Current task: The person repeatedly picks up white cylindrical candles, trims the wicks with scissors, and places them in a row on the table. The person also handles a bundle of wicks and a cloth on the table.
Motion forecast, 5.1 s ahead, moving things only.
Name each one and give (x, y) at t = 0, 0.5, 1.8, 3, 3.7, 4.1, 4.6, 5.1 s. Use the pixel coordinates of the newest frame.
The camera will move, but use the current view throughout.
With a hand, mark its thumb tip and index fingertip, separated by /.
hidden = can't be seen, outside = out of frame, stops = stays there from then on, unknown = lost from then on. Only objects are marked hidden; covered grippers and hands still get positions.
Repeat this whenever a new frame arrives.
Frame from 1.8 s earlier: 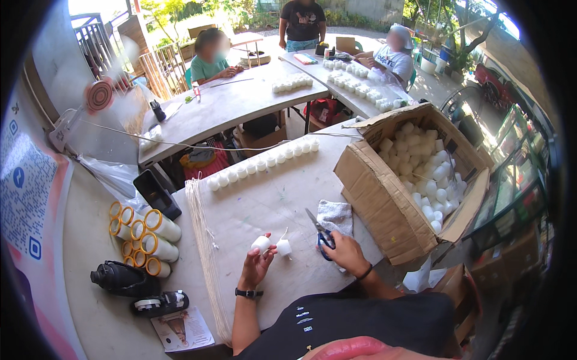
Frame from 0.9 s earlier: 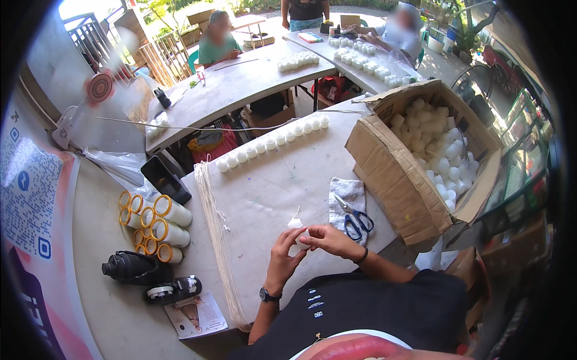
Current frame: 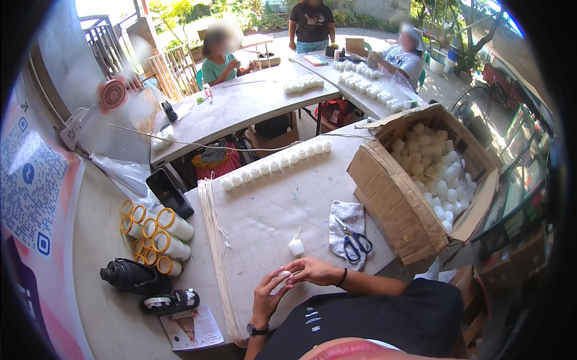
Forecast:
white cylindrical candle: (285, 275) (284, 278) (290, 282) (287, 286) (281, 259) (273, 251) (321, 142) (320, 148)
left hand: (292, 286)/(288, 273) (285, 288)/(282, 276) (291, 287)/(292, 275) (287, 288)/(286, 283) (274, 262)/(275, 258) (268, 254)/(268, 247) (265, 258)/(270, 251) (277, 261)/(276, 256)
right hand: (290, 279)/(282, 274) (284, 283)/(280, 275) (293, 290)/(286, 284) (291, 287)/(286, 288) (285, 264)/(277, 252) (278, 254)/(269, 244) (326, 143)/(311, 137) (334, 144)/(321, 139)

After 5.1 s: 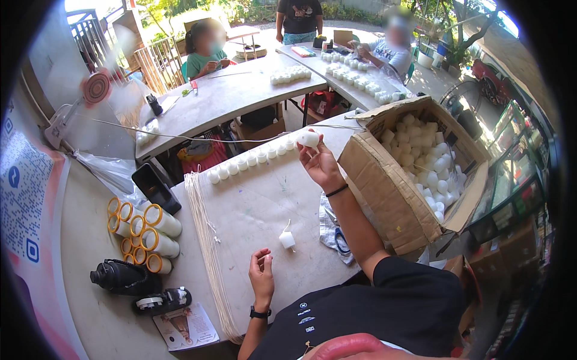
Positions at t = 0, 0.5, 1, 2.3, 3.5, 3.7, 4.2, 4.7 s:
white cylindrical candle: (308, 139) (336, 137) (325, 134) hidden hidden hidden hidden hidden
white cylindrical candle: (287, 239) (287, 239) (287, 239) (289, 241) (315, 278) stops
left hand: (268, 255)/(267, 250) (275, 250)/(270, 242) (274, 248)/(268, 241) (293, 251)/(287, 231) (315, 285)/(312, 267) (315, 287)/(308, 274) (316, 283)/(310, 278) (315, 281)/(310, 275)
right hand: (322, 136)/(310, 131) (340, 128)/(339, 127) (327, 126)/(328, 123) (283, 225)/(289, 229) (317, 281)/(312, 270) (320, 283)/(313, 274) (326, 280)/(311, 277) (328, 278)/(314, 276)

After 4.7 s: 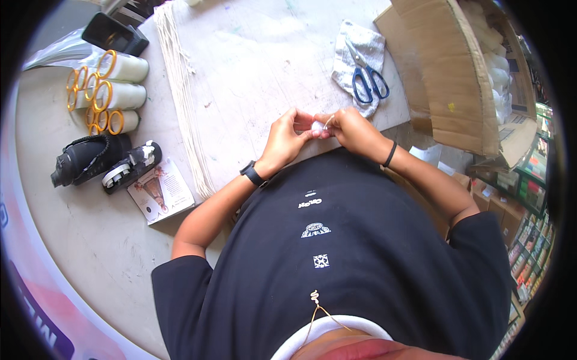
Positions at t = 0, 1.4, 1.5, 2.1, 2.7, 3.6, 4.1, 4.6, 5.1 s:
blue-handled scissors: (365, 75) (365, 75) (365, 75) (365, 75) (362, 70) (366, 41) (320, 56) (328, 57) (350, 67)
white cylindrical candle: (318, 128) (309, 50) (309, 49) (308, 62) (285, 28) (224, 15) (182, 83) (206, 79) (243, 42)
left hand: (318, 131)/(312, 121) (312, 66)/(289, 30) (311, 67)/(289, 29) (303, 51)/(305, 44) (270, 15)/(277, 11) (246, 4)/outside (187, 75)/outside (206, 65)/outside (272, 33)/outside
right hand: (335, 130)/(317, 124) (313, 29)/(291, 25) (315, 27)/(292, 23) (317, 47)/(306, 35) (359, 98)/(367, 86) (360, 70)/(343, 37) (379, 107)/(283, 50) (364, 102)/(287, 46) (354, 79)/(354, 58)

